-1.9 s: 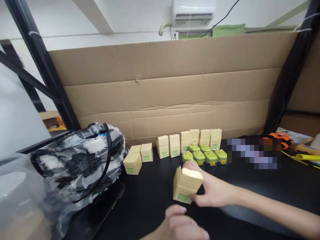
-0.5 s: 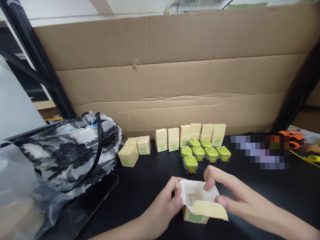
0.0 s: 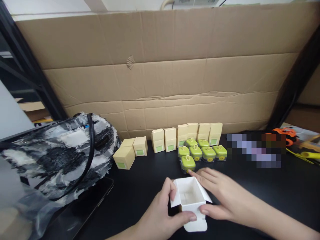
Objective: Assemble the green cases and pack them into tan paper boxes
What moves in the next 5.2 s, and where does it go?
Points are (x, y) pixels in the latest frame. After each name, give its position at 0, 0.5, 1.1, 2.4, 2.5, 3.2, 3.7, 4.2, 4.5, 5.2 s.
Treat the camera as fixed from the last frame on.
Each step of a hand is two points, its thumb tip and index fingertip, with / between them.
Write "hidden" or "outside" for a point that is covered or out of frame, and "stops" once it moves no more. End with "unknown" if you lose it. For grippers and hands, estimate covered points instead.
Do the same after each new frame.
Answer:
tan paper box: (191, 200) (199, 209) (199, 213) (198, 214) (198, 213) (199, 211) (197, 210) (197, 211) (197, 213) (136, 160)
green case with loop: (188, 164) (188, 164) (199, 167) (195, 207) (195, 207) hidden hidden hidden hidden hidden
left hand: (193, 218)/(172, 201) (200, 232)/(174, 206) outside/(175, 207) outside/(175, 206) (168, 199)/(164, 201) outside/(187, 207) (189, 230)/(184, 210) (189, 228)/(189, 192) (188, 227)/(189, 196) outside/(196, 223)
right hand: (198, 215)/(184, 176) (191, 175)/(187, 156) (198, 170)/(204, 163) (214, 215)/(215, 200) (224, 199)/(243, 207) outside/(195, 211) (206, 198)/(195, 190) (202, 196)/(194, 191) (203, 227)/(191, 193) (138, 159)/(138, 152)

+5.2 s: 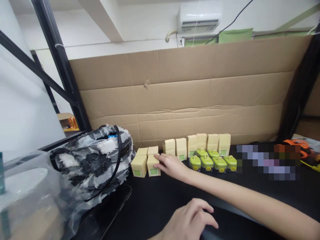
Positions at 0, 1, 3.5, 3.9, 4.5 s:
tan paper box: (170, 147) (203, 202) hidden (207, 203) (217, 217)
left hand: outside/(216, 225) (204, 223)/(198, 193) unknown
right hand: (154, 166)/(154, 159) (215, 205)/(206, 208) unknown

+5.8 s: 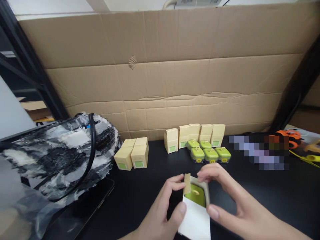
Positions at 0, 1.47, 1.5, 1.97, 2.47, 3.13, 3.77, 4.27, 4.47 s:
tan paper box: (195, 203) (196, 204) (196, 204) (176, 178) (152, 146) stops
tan paper box: (171, 141) (171, 141) (171, 141) (171, 141) (171, 141) (180, 162) (191, 211) (190, 202) (194, 204)
left hand: (183, 204)/(187, 188) (192, 221)/(188, 189) (191, 222)/(188, 189) (180, 216)/(175, 203) (181, 226)/(192, 224) (178, 211)/(180, 192) (174, 194)/(171, 195) (195, 220)/(173, 194) (194, 217)/(172, 193)
right hand: (206, 202)/(200, 180) (196, 182)/(192, 180) (196, 182)/(193, 180) (181, 184)/(177, 174) (149, 146)/(147, 139) (181, 169)/(177, 163) (218, 233)/(219, 229) (210, 233)/(220, 222) (207, 170)/(204, 162)

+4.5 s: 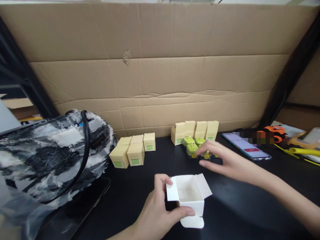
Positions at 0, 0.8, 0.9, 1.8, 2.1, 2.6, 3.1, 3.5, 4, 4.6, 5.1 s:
tan paper box: (189, 197) (190, 199) (190, 198) (188, 201) (189, 203) (190, 200) (189, 195) (189, 197) (188, 196) (157, 160) (149, 153)
green case with loop: (206, 153) (205, 163) (208, 160) (188, 189) (186, 191) hidden hidden hidden hidden hidden hidden
left hand: (189, 209)/(168, 188) (189, 210)/(169, 188) (190, 210)/(169, 188) (191, 210)/(171, 189) (187, 211)/(171, 182) (180, 206)/(185, 193) (181, 205)/(176, 183) (181, 205)/(181, 181) (181, 208)/(180, 183) (175, 214)/(181, 205) (173, 215)/(181, 211)
right hand: (202, 165)/(199, 157) (208, 167)/(205, 154) (207, 164)/(206, 153) (189, 199)/(184, 187) (192, 198)/(188, 189) outside/(195, 203) (193, 170)/(190, 181) (189, 172)/(188, 176) (195, 208)/(187, 191) (160, 162)/(158, 153) (157, 142)/(157, 136)

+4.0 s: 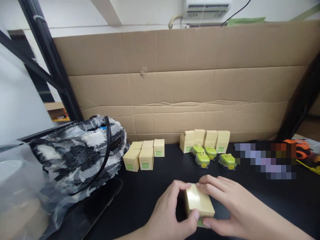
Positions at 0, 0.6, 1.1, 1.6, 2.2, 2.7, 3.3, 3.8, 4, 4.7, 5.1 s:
tan paper box: (199, 203) (168, 166) (160, 157) stops
tan paper box: (187, 141) (187, 141) (187, 141) (184, 147) (198, 194) (197, 186) (195, 189) (197, 194) (200, 201) (202, 202) (201, 205)
green case with loop: (202, 160) (202, 160) (202, 160) (202, 160) (202, 160) (202, 160) (202, 160) (202, 160) (203, 159) (206, 158) (202, 187)
left hand: (192, 215)/(190, 190) (186, 221)/(192, 211) (184, 221)/(193, 218) (186, 221)/(185, 193) (190, 214)/(192, 183) (186, 188)/(183, 186) (189, 197)/(179, 183) (192, 205)/(179, 188) (194, 213)/(181, 195) (196, 216)/(181, 196) (199, 217)/(182, 196)
right hand: (207, 218)/(199, 198) (170, 168)/(168, 158) (167, 148)/(167, 142) (187, 142)/(186, 141) (205, 217)/(197, 210) (205, 195)/(208, 182) (200, 204)/(212, 187) (203, 169)/(207, 171) (204, 162)/(203, 153) (203, 165)/(212, 159) (201, 197)/(201, 182)

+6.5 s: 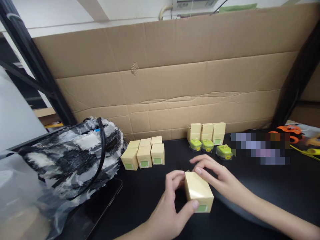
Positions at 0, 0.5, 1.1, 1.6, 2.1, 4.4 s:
tan paper box: (198, 193) (199, 192) (191, 183) (166, 143) stops
tan paper box: (195, 132) (195, 132) (195, 132) (195, 132) (191, 133) (198, 194)
left hand: (195, 205)/(184, 175) (194, 203)/(186, 172) (189, 198)/(183, 175) (202, 228)/(202, 203) (194, 221)/(200, 205) (195, 202)/(183, 172)
right hand: (197, 169)/(196, 177) (194, 169)/(199, 178) (194, 187)/(186, 175) (164, 146)/(163, 140) (190, 125)/(189, 120) (229, 157)/(222, 150)

